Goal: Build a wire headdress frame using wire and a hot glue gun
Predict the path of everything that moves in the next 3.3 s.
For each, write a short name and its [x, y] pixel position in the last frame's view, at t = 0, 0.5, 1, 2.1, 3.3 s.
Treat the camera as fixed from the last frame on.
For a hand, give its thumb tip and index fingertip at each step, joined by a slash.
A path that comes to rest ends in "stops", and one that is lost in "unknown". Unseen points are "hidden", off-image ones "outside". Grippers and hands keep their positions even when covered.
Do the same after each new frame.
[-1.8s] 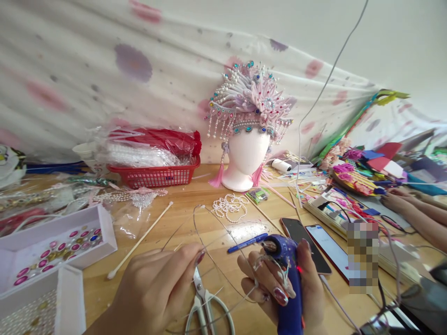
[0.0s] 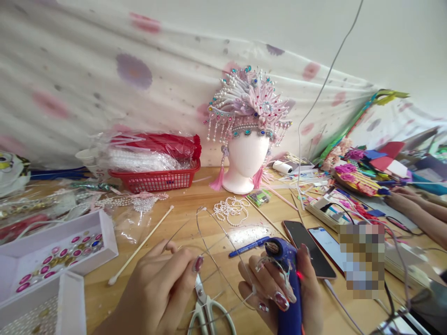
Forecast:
blue hot glue gun: [287, 270] [280, 271] [277, 272] [283, 272] [292, 266]
thin silver wire frame: [213, 261] [209, 265] [205, 264] [211, 269] [213, 266]
left hand: [191, 261]/[196, 281] [186, 261]/[186, 286] [184, 260]/[177, 292] [193, 262]/[200, 276] [186, 268]/[188, 303]
right hand: [298, 241]/[290, 299] [294, 244]/[283, 301] [291, 246]/[281, 304] [292, 246]/[288, 306] [309, 245]/[295, 294]

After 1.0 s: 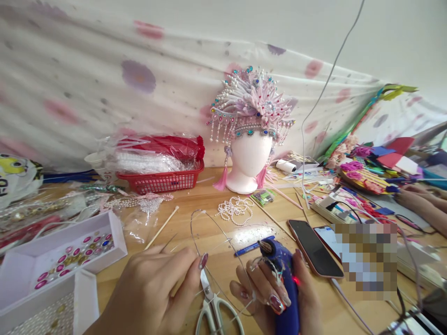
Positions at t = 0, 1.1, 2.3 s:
blue hot glue gun: [283, 271] [289, 271] [299, 265]
left hand: [192, 259]/[186, 290] [201, 261]/[208, 274] [194, 267]/[196, 301]
right hand: [297, 245]/[288, 303] [297, 245]/[295, 304] [315, 245]/[301, 293]

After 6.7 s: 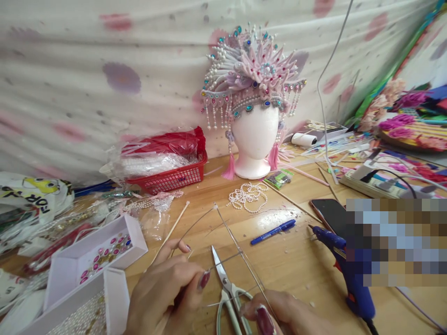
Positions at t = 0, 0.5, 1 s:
thin silver wire frame: [218, 264] [219, 269] [209, 321]
left hand: [196, 266]/[204, 285] [198, 263]/[201, 280] [186, 296]/[196, 325]

